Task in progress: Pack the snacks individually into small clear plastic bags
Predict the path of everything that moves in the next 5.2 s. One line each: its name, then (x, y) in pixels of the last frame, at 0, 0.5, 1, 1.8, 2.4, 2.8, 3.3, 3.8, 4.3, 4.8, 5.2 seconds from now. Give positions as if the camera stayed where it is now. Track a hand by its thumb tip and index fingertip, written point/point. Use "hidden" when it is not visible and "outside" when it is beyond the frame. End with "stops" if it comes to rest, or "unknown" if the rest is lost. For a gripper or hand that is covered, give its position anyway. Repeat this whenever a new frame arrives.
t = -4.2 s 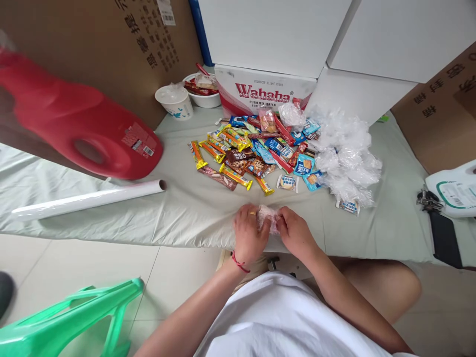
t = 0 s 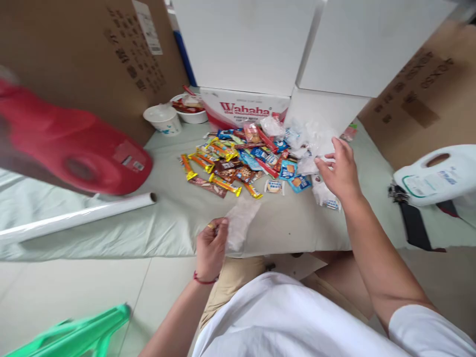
clear plastic wrap sheet: (241, 220) (247, 221) (264, 216) (292, 235) (306, 229) (302, 233) (284, 236) (255, 236) (269, 226) (284, 213) (291, 228)
left hand: (227, 221)/(228, 226) (230, 217)/(241, 225) (233, 217)/(235, 218) (289, 225)/(277, 211) (286, 210)/(278, 213) (280, 225)/(272, 224) (260, 221)/(247, 222) (212, 213)/(201, 211) (248, 231)/(252, 222) (284, 217)/(272, 207) (280, 208)/(277, 214)
right hand: (315, 160)/(326, 142) (264, 217)/(263, 219) (290, 214)/(290, 222) (311, 209)/(309, 214) (342, 207)/(338, 206) (342, 204)/(337, 205) (313, 216)/(314, 213) (276, 194)/(283, 197) (282, 206)/(287, 211) (280, 216)/(283, 219) (283, 226)/(284, 232)

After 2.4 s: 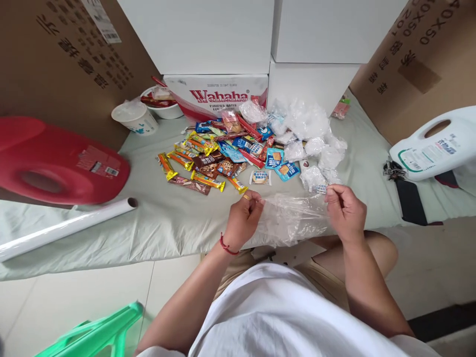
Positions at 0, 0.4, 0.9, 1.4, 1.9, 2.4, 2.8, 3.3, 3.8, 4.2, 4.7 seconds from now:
clear plastic wrap sheet: (292, 218) (289, 223) (269, 228) (241, 230) (255, 218) (268, 203) (277, 219) (286, 211) (267, 212) (240, 229) (238, 251)
left hand: (268, 201)/(262, 205) (263, 217)/(256, 216) (238, 216)/(229, 217) (194, 212)/(183, 211) (233, 226)/(237, 217) (266, 208)/(256, 199) (264, 199)/(263, 206) (282, 196)/(279, 204) (222, 184)/(222, 194) (186, 230)/(191, 246) (157, 300)/(153, 299)
right hand: (329, 192)/(325, 191) (330, 188)/(327, 189) (299, 204)/(303, 200) (259, 185)/(268, 187) (267, 196)/(275, 201) (264, 207)/(269, 210) (267, 218)/(271, 223) (271, 230)/(271, 234) (301, 229)/(304, 233) (291, 252)/(292, 257) (234, 233)/(238, 233)

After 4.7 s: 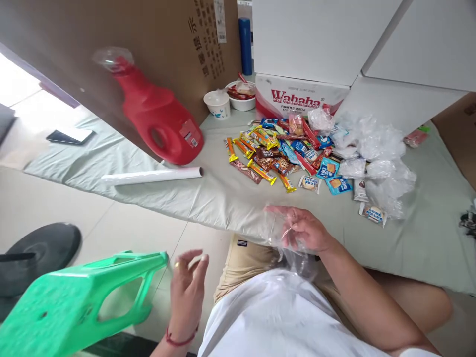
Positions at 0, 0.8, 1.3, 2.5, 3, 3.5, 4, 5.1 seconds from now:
clear plastic wrap sheet: (289, 244) (300, 259) (308, 269) (295, 221) (303, 219) (308, 216) (310, 216) (315, 225)
left hand: (209, 257)/(203, 255) (303, 241)/(321, 204) (262, 252)/(257, 249) unknown

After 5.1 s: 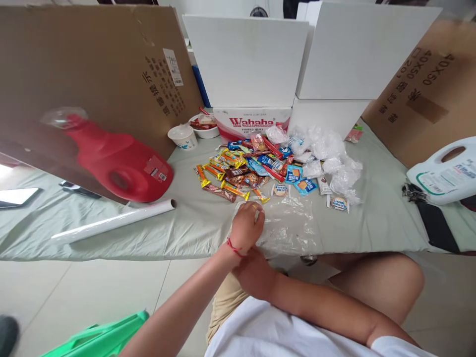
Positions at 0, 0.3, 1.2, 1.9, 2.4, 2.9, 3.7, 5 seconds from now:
clear plastic wrap sheet: (286, 226) (269, 226) stops
pink biscuit packet: (257, 142) (257, 142) (257, 142) (262, 179) (263, 217) (265, 218) (285, 161) (285, 161)
left hand: (257, 214)/(260, 213) (252, 215)/(251, 207) (252, 211)/(249, 198) (250, 212)/(249, 199) (246, 210)/(249, 199) (248, 209)/(249, 197) stops
right hand: (234, 269)/(234, 273) (275, 230)/(268, 222) (269, 159)/(275, 163) (269, 183)/(268, 182) (271, 224)/(267, 212) (272, 214)/(268, 209) (276, 162)/(278, 155) (288, 170)/(276, 160)

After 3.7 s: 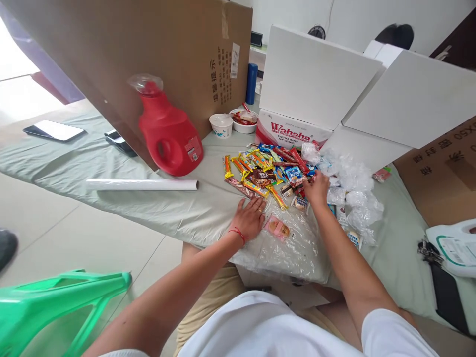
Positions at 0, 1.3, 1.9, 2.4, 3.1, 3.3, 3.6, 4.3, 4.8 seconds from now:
clear plastic wrap sheet: (287, 248) (287, 248) (287, 248) (287, 248) (287, 248) (287, 248) (287, 248) (287, 248) (278, 237)
dark red snack packet with black stripe: hidden (300, 188) (275, 229) (275, 231) (275, 231) (275, 231) hidden hidden hidden
brown chocolate chip cookie packet: hidden hidden hidden hidden (271, 173) (281, 186) (276, 228) (281, 231) (281, 231)
left hand: (263, 215)/(267, 203) (266, 216)/(267, 203) (265, 215)/(268, 203) (264, 214)/(266, 202) (264, 214)/(265, 201) (264, 214)/(266, 201) (264, 214)/(265, 201) (263, 212)/(264, 202) (250, 216)/(251, 193)
right hand: (304, 178)/(307, 172) (310, 188)/(301, 175) (273, 243)/(270, 218) (259, 184)/(262, 180) (265, 184)/(266, 175) (280, 197)/(281, 189) (276, 242)/(278, 223) (284, 210)/(288, 195) (287, 211)/(281, 211)

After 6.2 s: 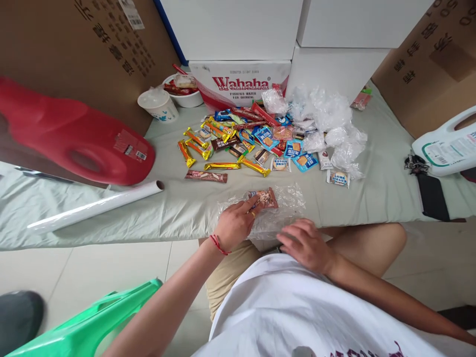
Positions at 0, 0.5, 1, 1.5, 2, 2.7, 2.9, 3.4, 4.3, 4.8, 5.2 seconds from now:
clear plastic wrap sheet: (265, 211) (265, 210) (251, 210) (248, 205) (251, 205) (242, 207) (236, 208) (239, 213) (240, 211) (235, 209) (239, 207)
brown chocolate chip cookie packet: (263, 199) (260, 198) (258, 198) (258, 199) (257, 200) (256, 201) (254, 203) (251, 202) (252, 206) stops
left hand: (252, 215)/(264, 205) (246, 212)/(265, 206) (234, 233)/(251, 207) (204, 215)/(207, 216) (234, 214)/(234, 190) (230, 198)/(227, 198) (213, 203)/(211, 206) (239, 198)/(246, 164) (227, 211)/(225, 219) (221, 214)/(225, 194) (225, 199)/(225, 202)
right hand: (288, 240)/(278, 235) (267, 215)/(260, 216) (266, 192)/(262, 192) (266, 191)/(262, 192) (265, 192)/(260, 192) (261, 198)/(249, 188) (260, 201)/(245, 192) (258, 205)/(244, 198) stops

